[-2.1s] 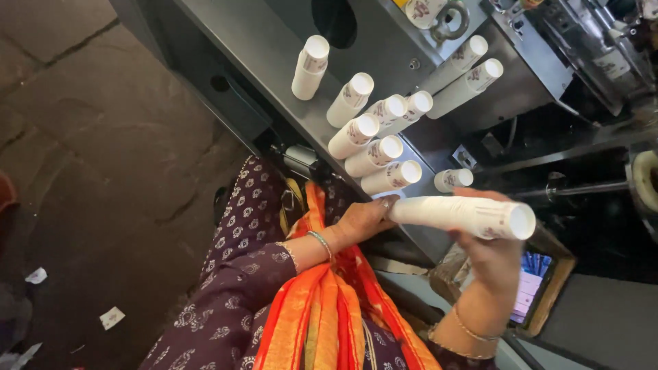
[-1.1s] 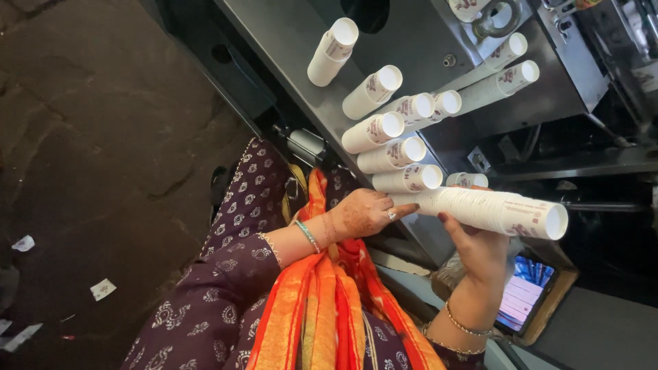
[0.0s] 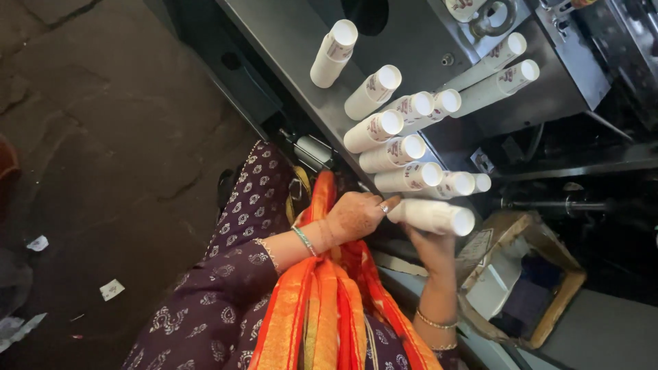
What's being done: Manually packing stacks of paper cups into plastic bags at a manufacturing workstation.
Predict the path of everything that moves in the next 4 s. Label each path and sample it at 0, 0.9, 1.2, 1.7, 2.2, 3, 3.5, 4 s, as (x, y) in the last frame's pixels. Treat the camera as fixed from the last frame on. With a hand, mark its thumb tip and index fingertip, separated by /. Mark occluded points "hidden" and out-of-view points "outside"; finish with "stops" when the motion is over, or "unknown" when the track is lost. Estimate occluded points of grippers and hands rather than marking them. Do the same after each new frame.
stack of white paper cups: (430, 216) (428, 201) (422, 200) (450, 177) stops
short stack of paper cups: (479, 183) (479, 183) (479, 183) (470, 186) (547, 84) hidden hidden hidden
tall stack of white paper cups: (496, 88) (496, 88) (496, 88) (496, 88) (509, 100) (487, 228) (471, 231) (457, 214)
left hand: (382, 211)/(396, 196) (394, 214)/(417, 204) (391, 217)/(412, 208) (398, 227)/(406, 224) (399, 230)/(412, 223) (423, 232)/(422, 210) (400, 227)/(400, 220) (409, 215)/(392, 218)
right hand: (403, 227)/(420, 206) (434, 210)/(452, 191) (504, 207)/(534, 191) (454, 190)/(469, 177) (528, 85)/(563, 71) (494, 242)/(490, 206) (449, 245)/(475, 216) (434, 225)/(464, 199)

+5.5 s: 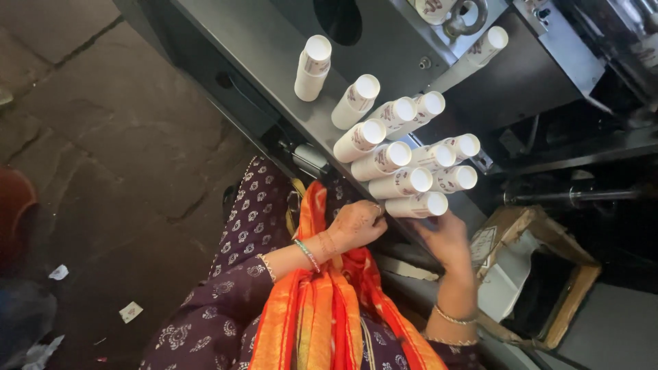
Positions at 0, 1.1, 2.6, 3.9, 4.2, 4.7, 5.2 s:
tall stack of white paper cups: (416, 206) (433, 201) stops
tall stack of white paper cups: (471, 61) (476, 110) (391, 278) (437, 274) (459, 270) (419, 264) (457, 279)
left hand: (383, 219)/(375, 220) (384, 231)/(378, 230) (389, 288)/(397, 269) (364, 295)/(376, 280) (362, 295)/(375, 276) (375, 245)/(384, 240) (385, 222)/(396, 246)
right hand: (414, 222)/(422, 204) (449, 132)/(464, 112) (494, 280)/(491, 239) (436, 292)/(433, 250) (450, 288)/(457, 251) (395, 271)/(410, 238) (415, 279)/(428, 250)

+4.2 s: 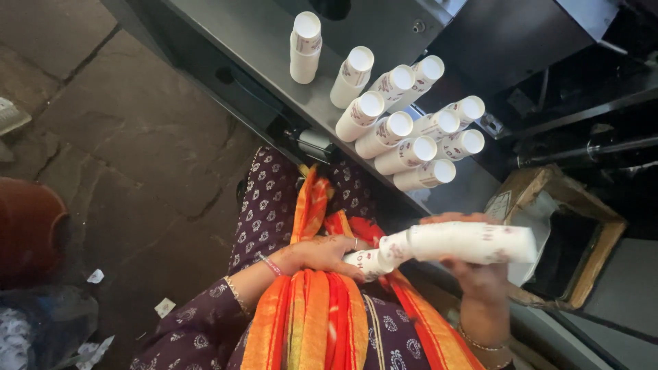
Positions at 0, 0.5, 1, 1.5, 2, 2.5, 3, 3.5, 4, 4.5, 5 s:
tall stack of white paper cups: (444, 247) (409, 244) (444, 255) (462, 260) (541, 264) (511, 202) (469, 184) (474, 173) (427, 199) (422, 180) (426, 182)
single printed paper cup: hidden hidden hidden (398, 219) (413, 214) hidden hidden hidden hidden hidden hidden
left hand: (361, 281)/(375, 262) (371, 231)/(382, 225) (379, 207)/(394, 230) (388, 199)/(396, 219) (388, 212)/(394, 213) (394, 199)/(402, 198) (394, 204)/(416, 191) (405, 203)/(424, 189) (384, 196)/(395, 180) (391, 197)/(407, 180) (396, 199)/(414, 185)
right hand: (439, 265)/(446, 228) (389, 255)/(401, 220) (402, 260)/(412, 230) (426, 238)/(438, 217) (459, 241)/(496, 217) (453, 200)/(484, 168) (436, 198)/(446, 168) (443, 192)/(456, 161) (413, 214)/(425, 192) (427, 201)/(431, 181) (432, 188)/(448, 163)

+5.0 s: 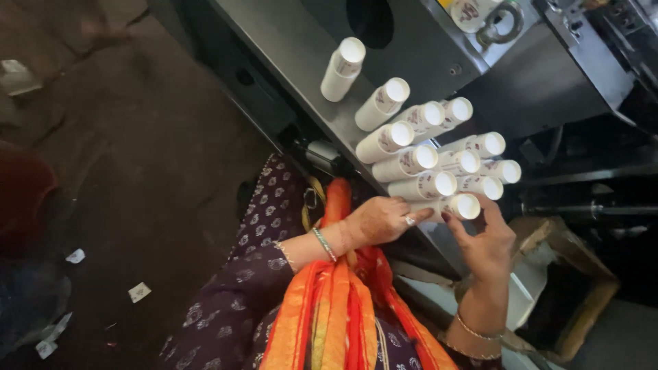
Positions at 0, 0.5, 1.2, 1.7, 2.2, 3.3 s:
clear plastic water bottle: hidden hidden outside outside outside (220, 167)
left hand: (410, 220)/(431, 210) (393, 217)/(405, 207) (243, 60)/(252, 59) outside outside (247, 177)/(221, 133)
right hand: (446, 215)/(465, 195) (475, 229)/(496, 222) (279, 111)/(277, 88) (270, 74)/(264, 40) (266, 77)/(261, 45) (268, 80)/(267, 83)

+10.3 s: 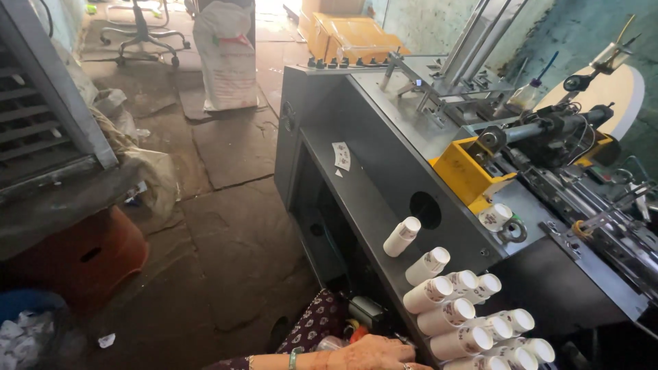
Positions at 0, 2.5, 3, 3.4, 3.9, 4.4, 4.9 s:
clear plastic water bottle: (329, 346) (379, 165) stops

